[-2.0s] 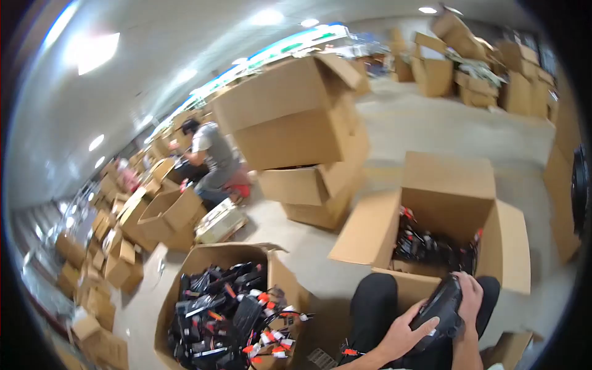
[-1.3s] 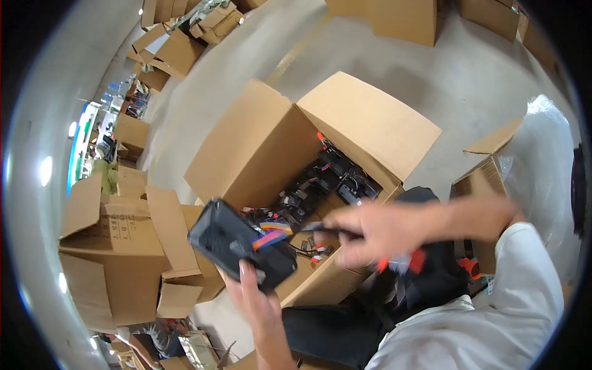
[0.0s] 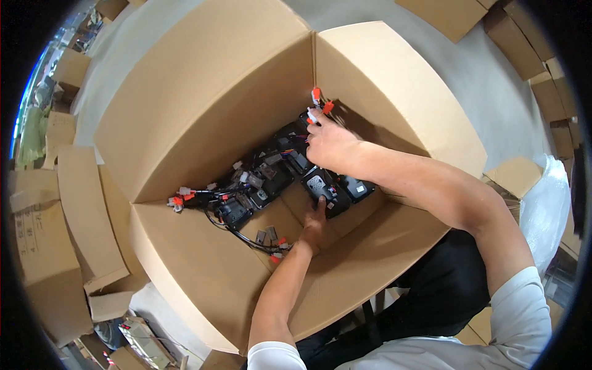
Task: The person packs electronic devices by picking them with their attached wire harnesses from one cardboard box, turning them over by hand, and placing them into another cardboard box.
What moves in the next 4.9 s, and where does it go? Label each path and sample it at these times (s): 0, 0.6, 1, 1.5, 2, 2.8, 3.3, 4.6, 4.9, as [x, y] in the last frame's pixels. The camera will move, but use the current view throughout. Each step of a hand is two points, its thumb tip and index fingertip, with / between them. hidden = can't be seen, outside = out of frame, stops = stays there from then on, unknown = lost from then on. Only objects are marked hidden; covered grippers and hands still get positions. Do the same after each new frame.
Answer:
black display units with wire harnesses: [326, 191] [338, 215] stops
left hand: [326, 197]/[318, 197] [250, 265]/[248, 260] outside outside outside outside outside unknown
right hand: [331, 156]/[330, 153] [344, 199]/[338, 186] [408, 245]/[398, 232] [482, 213]/[457, 217] [471, 195]/[445, 192] [456, 176]/[435, 173] [453, 195]/[435, 203] unknown

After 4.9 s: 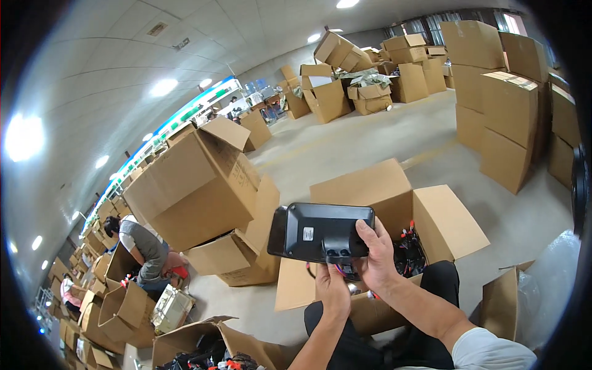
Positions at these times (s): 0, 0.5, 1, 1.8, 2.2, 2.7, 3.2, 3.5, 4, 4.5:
black display units with wire harnesses: [324, 232] [327, 261] [337, 271] [348, 286] [349, 296] [369, 277] [297, 216] [349, 244] [376, 282] [378, 285]
left hand: [325, 259]/[328, 248] [304, 273]/[276, 258] [321, 277]/[294, 261] [319, 289]/[320, 283] [314, 301]/[319, 287] [371, 303]/[352, 276] [284, 228]/[289, 217] [346, 246]/[342, 246] [378, 290]/[374, 294] [378, 295]/[372, 296]
right hand: [361, 221]/[354, 217] [361, 239]/[362, 221] [368, 254]/[369, 237] [378, 249]/[370, 238] [380, 263]/[373, 227] [361, 263]/[355, 240] [367, 278]/[351, 276] [396, 227]/[393, 222] [398, 261]/[399, 262] [404, 255]/[403, 255]

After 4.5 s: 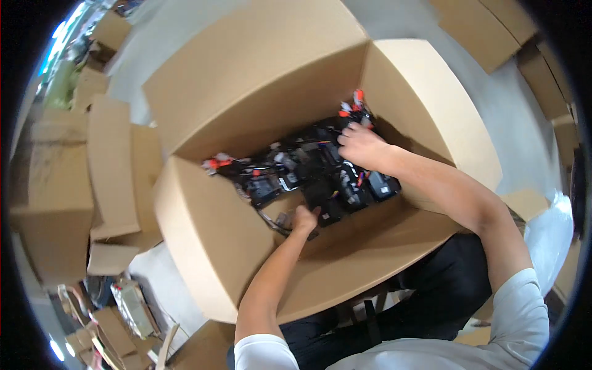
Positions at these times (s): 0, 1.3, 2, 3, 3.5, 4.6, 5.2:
left hand: [325, 205]/[317, 203] [296, 322]/[287, 316] [324, 319]/[314, 316] unknown
right hand: [360, 155]/[357, 153] [442, 211]/[428, 196] [432, 232]/[418, 218] [421, 236]/[404, 225] [420, 235]/[406, 231] [419, 213]/[408, 214] [434, 209]/[420, 198]

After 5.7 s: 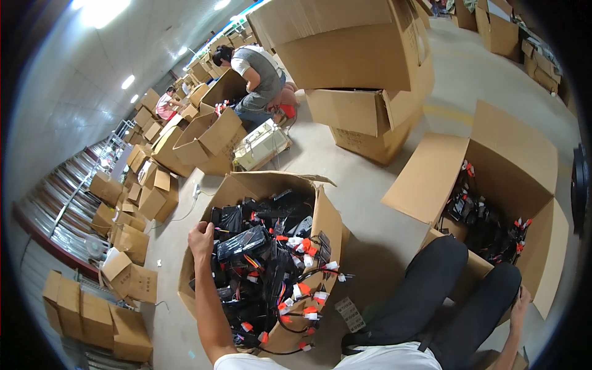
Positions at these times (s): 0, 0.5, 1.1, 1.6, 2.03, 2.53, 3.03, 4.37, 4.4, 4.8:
black display unit with wire harness: [241, 243] [241, 243] [246, 249] [248, 262] [213, 255] [127, 206] [228, 224] [108, 239] [123, 237] [253, 245]
black display unit with wire harness: hidden hidden hidden hidden hidden [276, 270] [276, 270] [278, 113] [276, 103] [335, 193]
left hand: [210, 222]/[207, 223] [223, 219]/[216, 223] [247, 248]/[233, 237] [255, 268]/[237, 248] [217, 252]/[216, 237] [133, 204]/[134, 200] [236, 216]/[233, 208] [123, 242]/[125, 229] [137, 237]/[140, 225] [297, 241]/[293, 196]
right hand: [519, 289]/[518, 286] [525, 287]/[527, 296] [525, 267]/[526, 273] [525, 269]/[523, 275] [525, 274]/[524, 275] [500, 260]/[500, 256] [348, 240]/[345, 219] [321, 111]/[310, 109] [327, 102]/[313, 101] [388, 218]/[375, 203]

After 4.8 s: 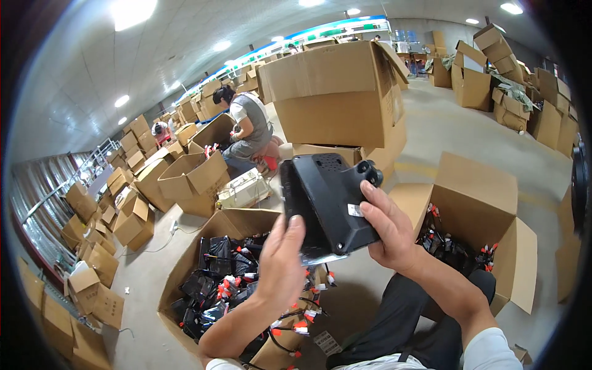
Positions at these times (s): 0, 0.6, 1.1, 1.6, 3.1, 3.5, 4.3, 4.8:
black display unit with wire harness: [303, 211] [412, 204] [467, 232] [456, 249] [462, 250] [476, 280] [492, 238] [486, 145]
black display unit with wire harness: [337, 202] [419, 208] [474, 236] [455, 258] [456, 258] [463, 292] [491, 242] [495, 156]
left hand: [312, 231]/[305, 207] [413, 241]/[402, 205] [469, 231]/[456, 201] [446, 246]/[438, 234] [442, 248]/[432, 234] [455, 291]/[448, 261] [468, 235]/[453, 216] [492, 163]/[476, 149]
right hand: [370, 221]/[364, 200] [468, 232]/[468, 208] [495, 215]/[483, 215] [492, 292]/[479, 290] [492, 301]/[488, 305] [482, 292]/[471, 285] [498, 229]/[502, 221] [498, 179]/[491, 163]

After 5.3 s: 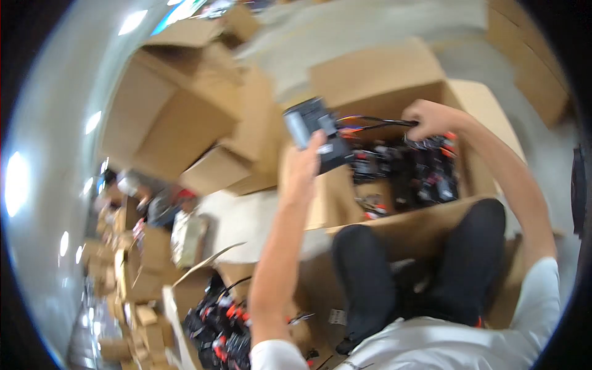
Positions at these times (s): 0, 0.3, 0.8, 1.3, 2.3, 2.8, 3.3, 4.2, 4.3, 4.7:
black display unit with wire harness: [314, 135] [365, 168] [385, 189] [380, 188] [375, 196] hidden hidden hidden hidden hidden
black display unit with wire harness: [318, 137] [365, 171] [386, 191] [381, 189] [377, 198] hidden hidden hidden hidden hidden
left hand: [321, 135]/[323, 136] [363, 177]/[359, 181] [381, 201]/[379, 204] [375, 201]/[375, 202] [383, 167]/[378, 171] [388, 204]/[379, 196] stops
right hand: [415, 138]/[412, 129] [416, 152]/[410, 148] [411, 174]/[409, 174] [410, 171]/[408, 169] [432, 162]/[429, 153] [485, 189]/[471, 197] [493, 194]/[484, 192] [483, 200]/[473, 194] [480, 204]/[471, 200] [480, 206]/[470, 202]

